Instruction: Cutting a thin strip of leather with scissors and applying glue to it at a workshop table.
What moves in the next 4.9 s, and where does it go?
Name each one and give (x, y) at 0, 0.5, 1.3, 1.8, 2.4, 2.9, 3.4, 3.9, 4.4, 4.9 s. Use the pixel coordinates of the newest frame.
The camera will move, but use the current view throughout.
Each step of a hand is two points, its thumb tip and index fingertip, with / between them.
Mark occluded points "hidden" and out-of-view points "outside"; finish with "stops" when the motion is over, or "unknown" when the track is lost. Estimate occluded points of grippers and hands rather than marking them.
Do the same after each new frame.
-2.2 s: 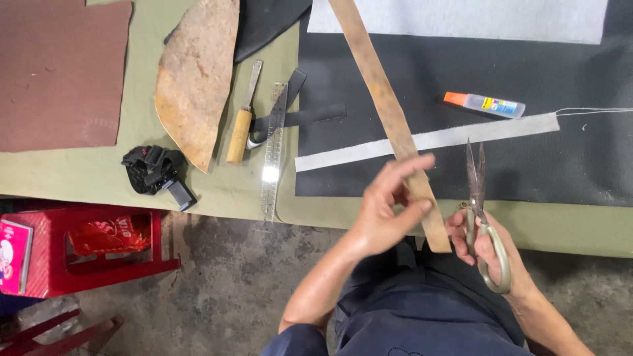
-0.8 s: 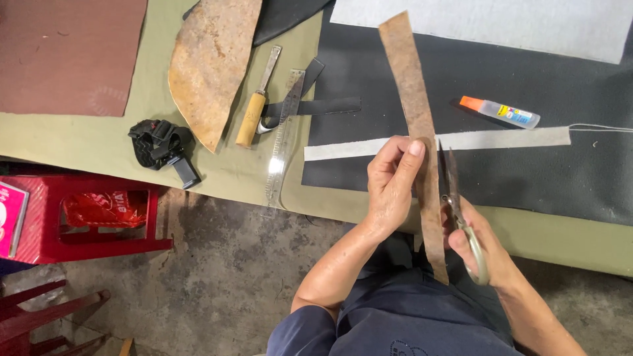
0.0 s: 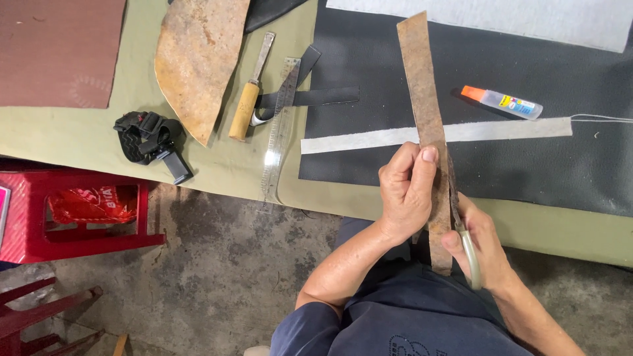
tan leather strip: (431, 143) (433, 150) (432, 163) (439, 171) (439, 174) (448, 176) (445, 175) (449, 175) (461, 179) (475, 139)
large metal scissors: (458, 220) (456, 223) (454, 226) (461, 224) (480, 214) (473, 234) (465, 234) (467, 234) (484, 213) (490, 224)
left hand: (427, 149)/(426, 179) (428, 156)/(425, 185) (423, 166)/(424, 191) (433, 176)/(418, 201) (434, 179)/(423, 205) (446, 185)/(429, 208) (442, 182)/(428, 207) (446, 182)/(430, 208) (453, 178)/(450, 202) (474, 161)/(449, 189)
right hand: (448, 226)/(435, 227) (436, 227)/(440, 237) (434, 225)/(428, 229) (455, 237)/(433, 225) (466, 234)/(456, 241) (472, 261)/(437, 223) (459, 266)/(466, 252) (454, 241)/(454, 244) (464, 223)/(457, 241) (497, 254)/(448, 200)

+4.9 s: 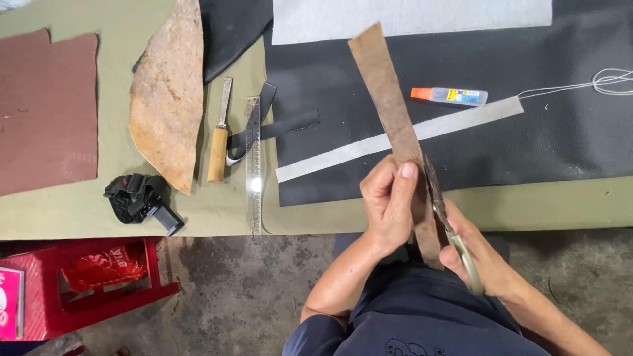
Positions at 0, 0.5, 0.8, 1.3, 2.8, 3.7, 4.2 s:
tan leather strip: (405, 146) (413, 154) (413, 156) (409, 169) (409, 176) (403, 180) (403, 188)
large metal scissors: (444, 220) (445, 219) (444, 220) (441, 222) (439, 224) (432, 235) (439, 239)
left hand: (407, 167)/(397, 195) (416, 177)/(402, 206) (411, 176)/(400, 201) (396, 154)/(391, 183) (398, 164)/(392, 192) (390, 166)/(387, 194) (391, 176)/(385, 204)
right hand: (448, 249)/(408, 202) (436, 235)/(436, 230) (431, 230)/(431, 231) (430, 234)/(418, 228) (418, 228)/(436, 239) (425, 259)/(399, 208) (416, 241)/(430, 251)

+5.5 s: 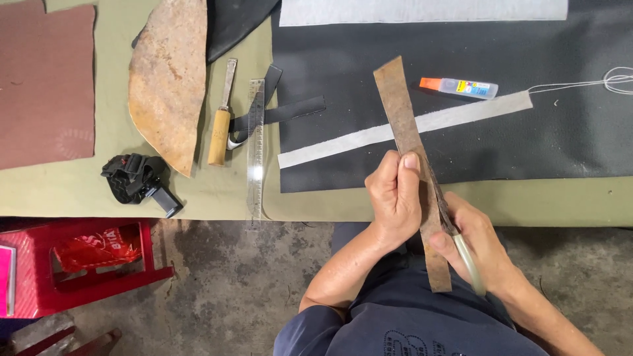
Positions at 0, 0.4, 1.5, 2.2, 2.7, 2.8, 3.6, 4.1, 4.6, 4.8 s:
tan leather strip: (420, 173) (420, 168) (411, 153) (415, 163) (409, 167) (409, 168) (421, 174) (410, 166) (412, 172) (411, 171)
large metal scissors: (449, 223) (447, 216) (439, 205) (441, 211) (435, 206) (434, 207) (439, 200) (438, 206) stops
left hand: (409, 158)/(398, 187) (410, 154)/(401, 183) (400, 142)/(394, 171) (404, 151)/(394, 179) (399, 153)/(389, 180) (398, 154)/(389, 181) (408, 158)/(409, 184) (398, 148)/(399, 179) (399, 157)/(403, 183) (398, 157)/(403, 182)
right hand: (434, 235)/(443, 234) (427, 218)/(440, 232) (432, 231)/(406, 184) (420, 211)/(436, 229) (421, 215)/(411, 211) (422, 211)/(425, 223) (412, 210)/(408, 194) (419, 221)/(408, 201) (418, 203)/(421, 219) (416, 200)/(419, 221)

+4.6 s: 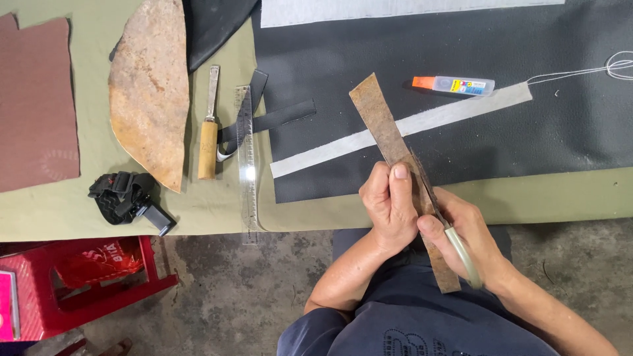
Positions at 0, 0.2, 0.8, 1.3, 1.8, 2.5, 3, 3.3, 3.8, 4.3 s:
tan leather strip: (410, 182) (410, 181) (408, 185) (408, 188) (406, 187) (404, 193) stops
large metal scissors: (440, 216) (438, 213) (434, 213) (437, 215) (431, 212) (427, 214) (421, 209) stops
left hand: (396, 167)/(402, 193) (396, 166)/(402, 192) (393, 167)/(400, 192) (391, 169)/(398, 193) (385, 166)/(393, 191) (384, 172)/(392, 197) (385, 172)/(393, 196) (383, 174)/(391, 199) stops
right hand: (419, 213)/(423, 227) (417, 209)/(421, 229) (413, 221)/(413, 218) (416, 213)/(420, 225) (411, 204)/(417, 229) (410, 202)/(409, 229) (405, 206)/(411, 233) (404, 206)/(405, 226) (398, 200)/(405, 225) (402, 205)/(400, 216)

